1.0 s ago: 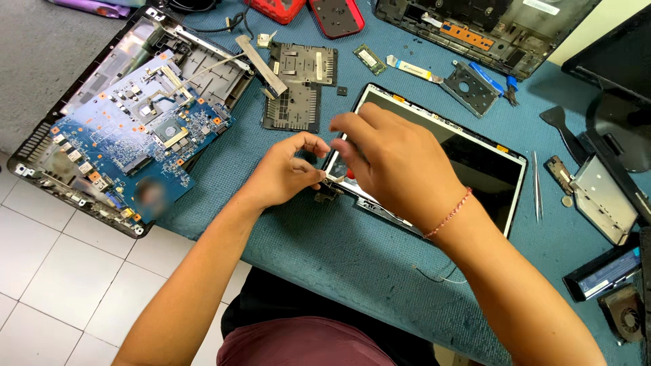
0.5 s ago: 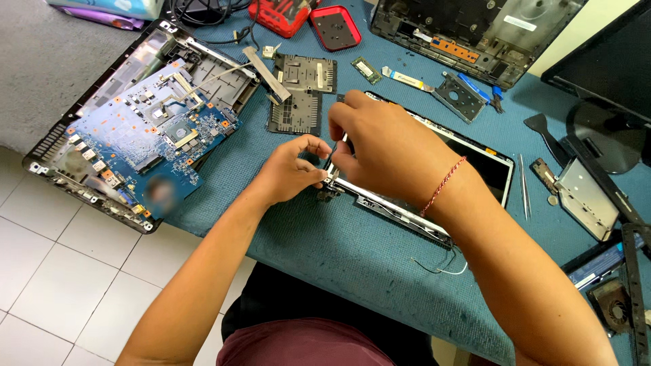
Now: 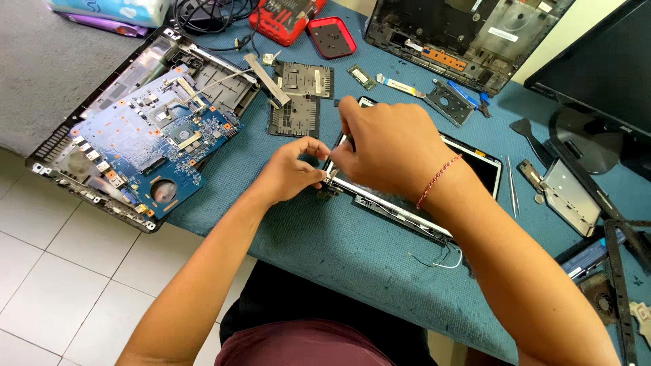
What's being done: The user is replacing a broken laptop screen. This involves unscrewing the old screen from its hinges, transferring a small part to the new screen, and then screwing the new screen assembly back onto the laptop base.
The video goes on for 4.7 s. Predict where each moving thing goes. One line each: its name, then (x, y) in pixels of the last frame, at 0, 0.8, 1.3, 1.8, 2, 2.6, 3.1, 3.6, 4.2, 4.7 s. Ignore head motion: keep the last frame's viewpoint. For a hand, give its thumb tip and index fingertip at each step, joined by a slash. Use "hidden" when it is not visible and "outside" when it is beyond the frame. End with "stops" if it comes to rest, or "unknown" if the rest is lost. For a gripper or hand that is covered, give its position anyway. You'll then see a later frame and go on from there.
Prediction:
right hand: (346, 145)/(355, 132) (346, 136)/(351, 124) (338, 140)/(345, 134) (336, 137)/(351, 138) (334, 130)/(347, 126) (348, 131)/(369, 140) (338, 121)/(358, 135) (345, 135)/(365, 137) (351, 137)/(367, 135) (349, 139)/(363, 135)

